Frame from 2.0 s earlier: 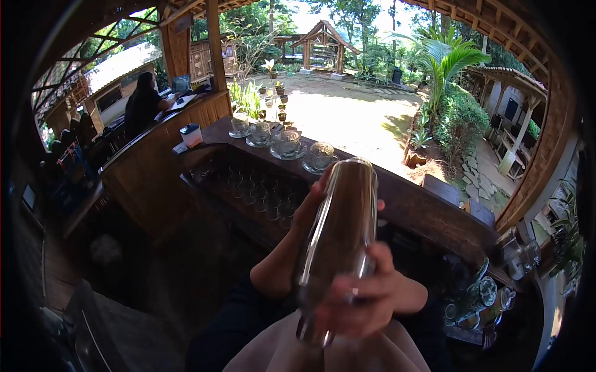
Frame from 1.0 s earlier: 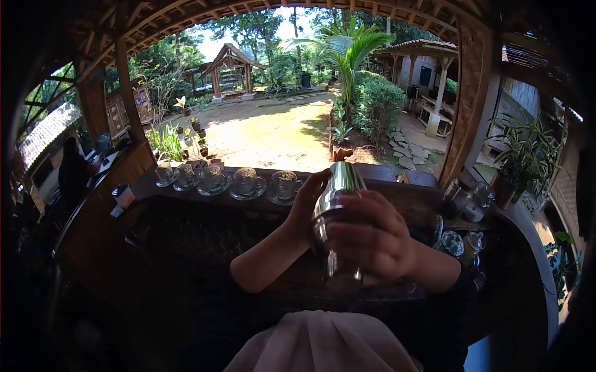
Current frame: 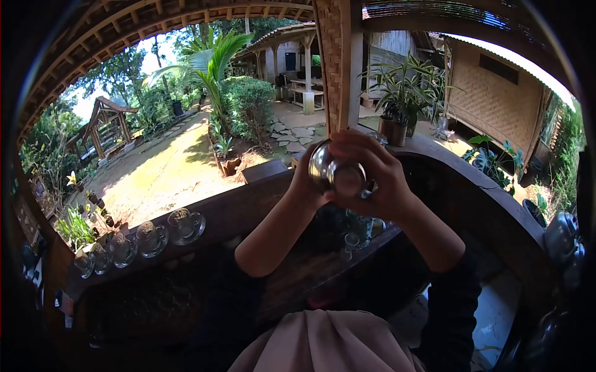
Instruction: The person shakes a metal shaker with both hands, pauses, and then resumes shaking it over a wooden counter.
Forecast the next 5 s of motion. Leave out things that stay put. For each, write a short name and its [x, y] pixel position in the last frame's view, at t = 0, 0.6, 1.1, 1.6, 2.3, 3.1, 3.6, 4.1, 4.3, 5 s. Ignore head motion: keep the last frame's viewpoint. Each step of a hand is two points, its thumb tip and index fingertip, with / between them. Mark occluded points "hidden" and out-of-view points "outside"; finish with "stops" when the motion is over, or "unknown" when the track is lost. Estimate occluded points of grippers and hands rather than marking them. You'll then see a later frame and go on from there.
stainless steel cocktail shaker: [335, 169] [402, 192] [411, 194] [429, 200] [433, 207] [431, 178] [420, 169] [409, 163] [420, 202] [317, 162]
left hand: [321, 140]/[343, 140] [367, 135]/[391, 134] [385, 136]/[417, 141] [406, 140]/[434, 140] [392, 148]/[430, 141] [399, 131]/[424, 131] [395, 132]/[412, 132] [374, 130]/[394, 129] [389, 157]/[413, 136] [305, 142]/[336, 140]
right hand: [332, 192]/[336, 155] [395, 240]/[415, 218] [401, 247]/[413, 221] [421, 241]/[437, 234] [419, 247]/[442, 251] [431, 204]/[458, 186] [431, 183]/[448, 162] [414, 184]/[430, 155] [405, 256]/[425, 269] [324, 190]/[324, 155]

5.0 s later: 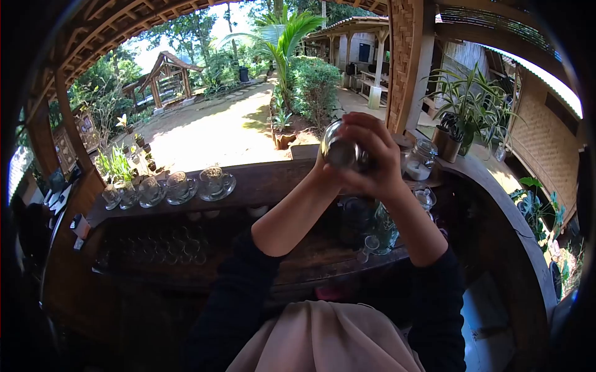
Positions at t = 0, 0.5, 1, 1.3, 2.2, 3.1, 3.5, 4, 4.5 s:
stainless steel cocktail shaker: [345, 149] [260, 181] [189, 211] [165, 261] [150, 209] [143, 248] [145, 273] [146, 277] [141, 272]
left hand: [341, 127]/[373, 132] [248, 153]/[269, 146] [169, 186]/[194, 172] [128, 238]/[139, 201] [139, 213]/[150, 196] [118, 243]/[126, 202] [107, 250]/[122, 217] [108, 231]/[127, 205] [107, 244]/[123, 215]
right hand: [340, 179]/[346, 141] [259, 221]/[252, 193] [195, 255]/[182, 247] [185, 303]/[174, 312] [145, 242]/[131, 216] [163, 289]/[153, 287] [178, 323]/[172, 330] [178, 321]/[178, 338] [171, 315]/[159, 321]

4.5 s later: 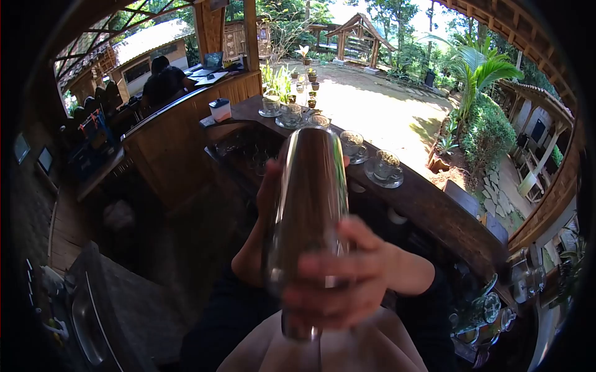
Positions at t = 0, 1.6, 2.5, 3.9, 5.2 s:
stainless steel cocktail shaker: [309, 223] [397, 227] [497, 228] hidden [551, 315]
left hand: [274, 160]/[318, 148] [387, 154]/[421, 161] [497, 209]/[509, 220] unknown
right hand: [311, 288]/[300, 293] [376, 288]/[377, 286] [486, 237]/[516, 218] [488, 366]/outside unknown

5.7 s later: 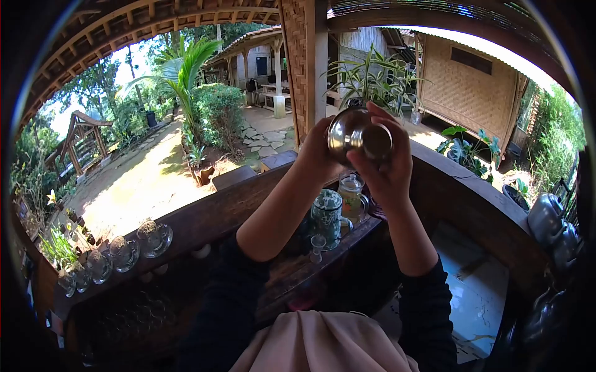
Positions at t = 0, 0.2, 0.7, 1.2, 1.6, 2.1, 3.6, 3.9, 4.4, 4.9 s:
stainless steel cocktail shaker: [358, 138] [358, 202] [357, 179] [335, 167] [302, 152] [236, 199] [156, 323] [126, 292] [122, 282] [125, 268]
left hand: [347, 131]/[359, 121] [323, 139]/[352, 100] [321, 117]/[342, 105] [304, 121]/[325, 116] [294, 150]/[300, 133] [220, 184]/[237, 176] [106, 308]/[104, 260] [106, 283]/[108, 263] [104, 280]/[111, 263] [117, 271]/[123, 257]
right hand: [345, 160]/[372, 124] [331, 267]/[353, 315] [346, 236]/[362, 246] [335, 219]/[348, 195] [298, 178]/[301, 146] [235, 221]/[230, 183] outside [145, 321]/[126, 310] [135, 313]/[111, 288] [129, 298]/[110, 266]

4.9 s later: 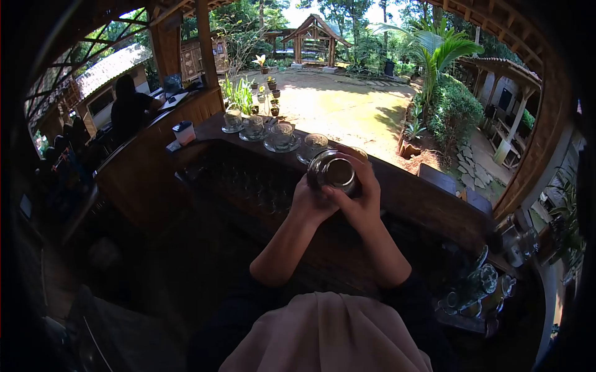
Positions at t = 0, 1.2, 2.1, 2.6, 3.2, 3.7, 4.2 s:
stainless steel cocktail shaker: [332, 173] [335, 211] [340, 169] [336, 162] [334, 176] [369, 188] [395, 218]
left hand: [313, 164]/[332, 160] [293, 162]/[337, 155] [312, 152]/[337, 154] [308, 154]/[330, 149] [320, 154]/[342, 152] [334, 186]/[356, 191] [331, 204]/[360, 217]
right hand: [318, 199]/[331, 163] [323, 259]/[339, 264] [326, 200]/[343, 161] [326, 184]/[340, 151] [324, 213]/[334, 174] [382, 169]/[389, 158] [442, 216]/[433, 184]

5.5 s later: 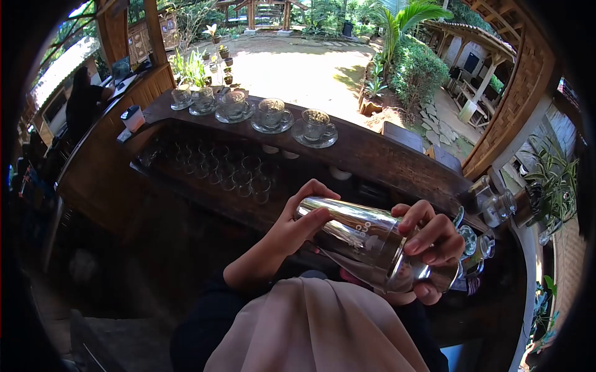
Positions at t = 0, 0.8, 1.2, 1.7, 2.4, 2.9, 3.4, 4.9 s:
stainless steel cocktail shaker: [372, 244] [370, 201] [379, 206] [377, 202] [321, 126] [297, 124] [269, 131] [267, 169]
left hand: [321, 210]/[331, 195] [308, 184]/[322, 178] [320, 189]/[326, 185] [320, 177]/[325, 176] [278, 100]/[315, 94] [270, 113]/[296, 105] [239, 119]/[274, 110] [244, 130]/[277, 126]
right hand: [413, 295]/[428, 262] [427, 207]/[421, 177] [434, 215]/[429, 186] [437, 214]/[432, 183] [300, 160]/[324, 129] [272, 158]/[281, 118] [249, 169]/[257, 126] [264, 212]/[256, 192]

